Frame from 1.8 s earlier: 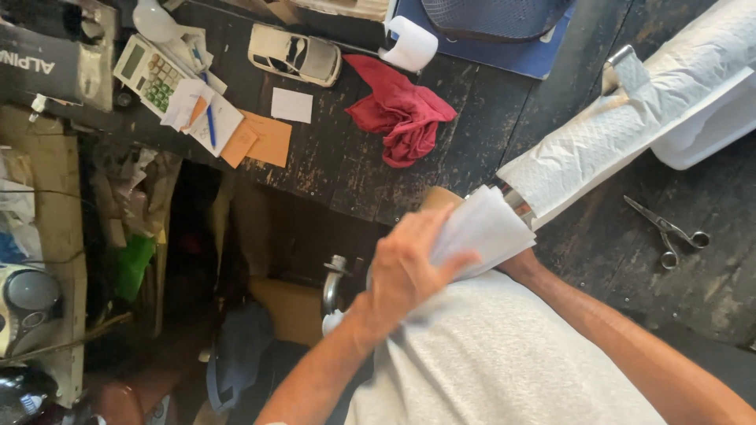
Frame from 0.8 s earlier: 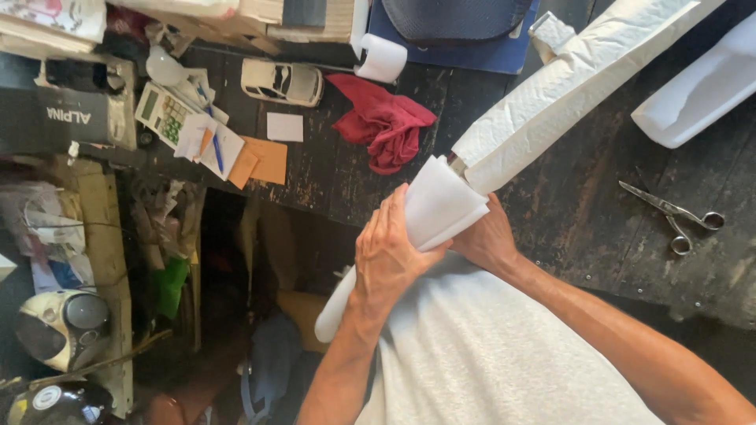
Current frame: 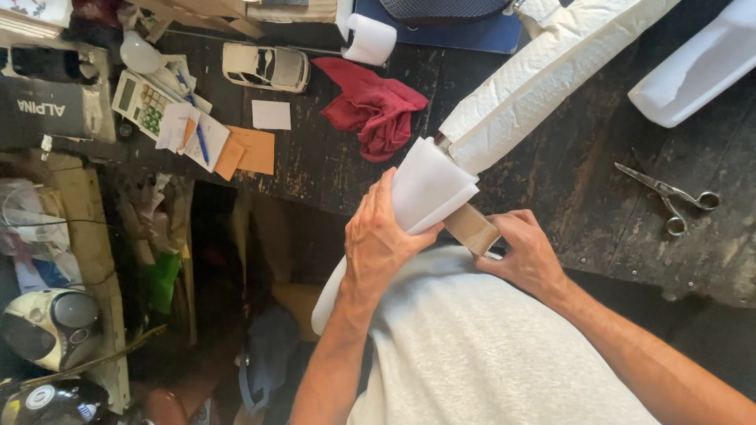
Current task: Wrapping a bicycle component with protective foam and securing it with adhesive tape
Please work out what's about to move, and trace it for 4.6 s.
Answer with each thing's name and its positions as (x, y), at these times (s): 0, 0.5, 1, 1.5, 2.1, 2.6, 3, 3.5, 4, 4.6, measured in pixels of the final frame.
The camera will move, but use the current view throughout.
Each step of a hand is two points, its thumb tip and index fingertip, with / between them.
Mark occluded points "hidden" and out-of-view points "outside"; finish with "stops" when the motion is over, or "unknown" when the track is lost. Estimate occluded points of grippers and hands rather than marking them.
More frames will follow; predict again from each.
foam-wrapped chrome exhaust pipe: (478, 128) (484, 129) (493, 127) (480, 135) (489, 132) (483, 141) (498, 140) (520, 124) (537, 138) (540, 128)
roll of brown packing tape: (472, 230) (484, 240) (471, 243) (423, 201) (398, 172) (388, 181) (388, 202) (413, 192) (421, 216) (404, 183)
left hand: (443, 228)/(393, 170) (438, 234)/(392, 169) (450, 242)/(392, 174) (458, 226)/(348, 187) (452, 237)/(351, 188) (441, 225)/(354, 188) (453, 237)/(349, 186) (446, 229)/(398, 178) (454, 248)/(412, 181) (436, 209)/(383, 153)
right hand: (468, 257)/(485, 233) (483, 272)/(495, 256) (466, 289)/(473, 271) (445, 241)/(436, 224) (411, 203)/(414, 196) (394, 210)/(398, 200) (392, 212)/(385, 211) (453, 230)/(424, 162) (455, 261)/(447, 202) (430, 223)/(450, 198)

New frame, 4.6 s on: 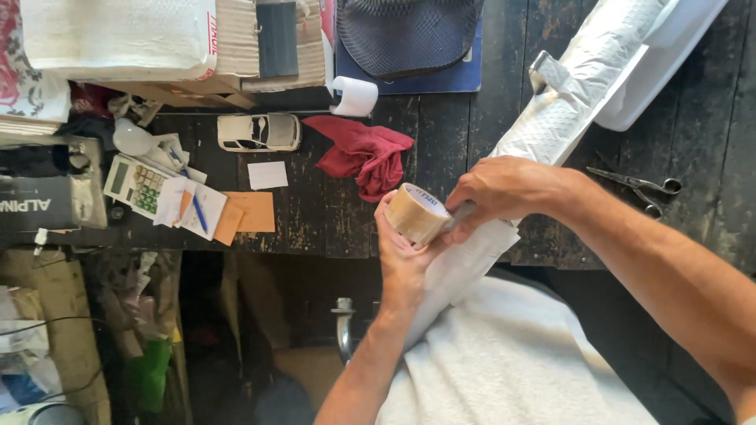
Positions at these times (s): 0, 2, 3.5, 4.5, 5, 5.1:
foam-wrapped chrome exhaust pipe: (529, 146) (505, 191) stops
roll of brown packing tape: (417, 215) (414, 211) (413, 219) (411, 216) (396, 214) (397, 212)
metal scissors: (635, 187) hidden (549, 193) (507, 209) outside (690, 222)
left hand: (454, 233)/(391, 191) (422, 227)/(417, 202) (419, 240)/(416, 206) (414, 234)/(415, 205) (393, 222)/(405, 203) (397, 220)/(406, 201)
right hand: (451, 246)/(461, 221) (750, 131)/(733, 120) (605, 218)/(554, 187) (539, 233)/(510, 216) (696, 144)/(749, 148) (652, 236)/(693, 216)

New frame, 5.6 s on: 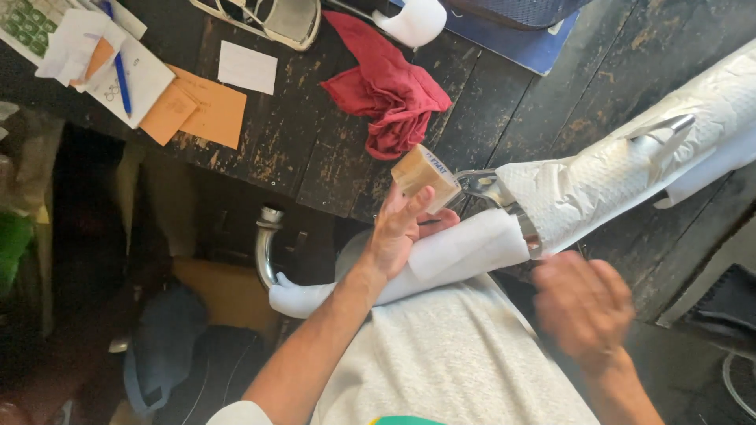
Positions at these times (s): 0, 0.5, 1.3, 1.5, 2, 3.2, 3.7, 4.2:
foam-wrapped chrome exhaust pipe: (555, 203) (552, 199) (554, 191) (551, 183) (555, 200) stops
roll of brown packing tape: (425, 179) (425, 183) (408, 184) (407, 192) (382, 255) (488, 321) (489, 323) (534, 293)
metal scissors: (616, 261) (584, 252) stops
left hand: (429, 192)/(427, 161) (430, 188)/(430, 163) (418, 201)/(407, 155) (416, 213)/(404, 170) (408, 294)/(363, 233) (547, 366)/(473, 300) (535, 374)/(472, 301) (533, 268)/(510, 229)
right hand: (544, 294)/(540, 271) (474, 254)/(452, 225) (479, 227)/(460, 222) (479, 230)/(458, 221) (669, 226)/(685, 217) (529, 338)/(523, 313) (533, 327)/(530, 321) (561, 306)/(566, 301)

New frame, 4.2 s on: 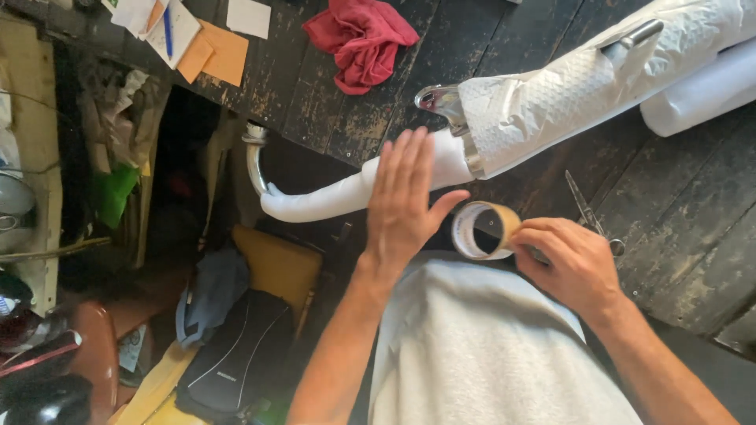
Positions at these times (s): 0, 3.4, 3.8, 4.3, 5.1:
roll of brown packing tape: (486, 231) (628, 174) stops
rolled white foam sheet: (704, 94) (704, 94) (704, 94) (704, 94) outside
left hand: (473, 193)/(432, 136) (284, 149)/(279, 148) (220, 158)/(191, 143) (398, 237)/(376, 212) (570, 321)/(633, 300)
right hand: (511, 245)/(513, 236) (646, 162)/(644, 155) (629, 269)/(650, 254) outside (739, 250)/(755, 195)

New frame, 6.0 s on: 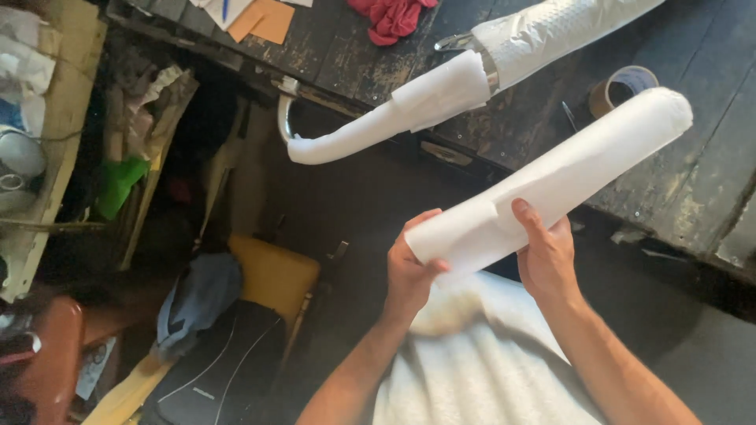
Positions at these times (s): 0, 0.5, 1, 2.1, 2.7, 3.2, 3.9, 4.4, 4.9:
metal scissors: (569, 116) (582, 151) (583, 171) (525, 238) (449, 263) (445, 265) (437, 240) (446, 231) (452, 222)
rolled white foam sheet: (549, 187) (493, 180) (487, 191) (490, 161) (440, 60) (424, 51) (416, 63) (440, 77) (448, 80)
left hand: (452, 265)/(435, 216) (438, 246)/(424, 245) (411, 232)/(399, 245) (388, 203)/(392, 187) (426, 193)/(392, 149) (433, 189)/(395, 146) (426, 198)/(399, 175) (429, 201)/(420, 179) (429, 205)/(430, 189)
right hand: (519, 198)/(519, 182) (569, 180)/(580, 155) (587, 179)/(605, 174) (524, 273)/(523, 242) (431, 312)/(441, 292) (420, 312)/(424, 286) (415, 300)/(432, 282) (424, 287)/(439, 271) (428, 281)/(447, 269)

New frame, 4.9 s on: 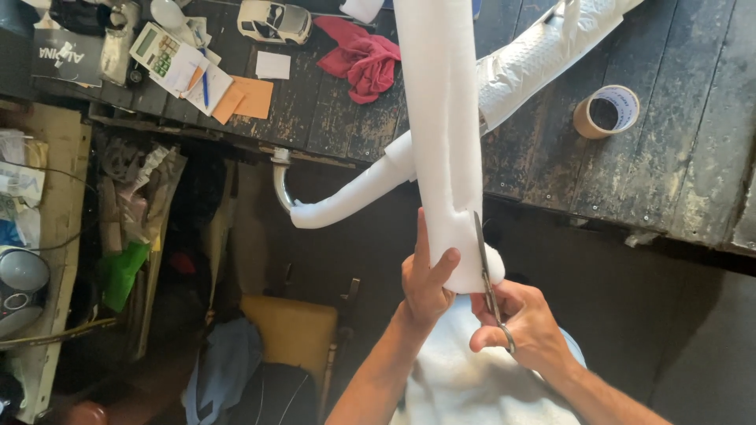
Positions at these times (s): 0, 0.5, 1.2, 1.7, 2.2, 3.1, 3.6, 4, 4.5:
metal scissors: (489, 283) (504, 235) (535, 280) (492, 297) (474, 288) (477, 285) (483, 278) (486, 278) (501, 273)
rolled white foam sheet: (444, 130) (448, 116) (482, 169) (504, 170) (485, 165) (479, 186) (481, 194) (493, 196) (514, 199)
left hand: (454, 258)/(456, 249) (430, 236)/(415, 206) (405, 243)/(403, 242) (418, 253)/(416, 232) (403, 242)/(396, 235) (411, 240)/(383, 273) (418, 244)/(403, 271) (434, 248)/(410, 272) (474, 246)/(462, 267)
right hand: (473, 341)/(486, 318) (475, 285)/(488, 258) (521, 327)/(521, 300) (478, 337)/(481, 312) (468, 339)/(485, 319) (463, 333)/(481, 314) (468, 326)/(491, 311) (472, 327)/(498, 310) (483, 321)/(507, 302)

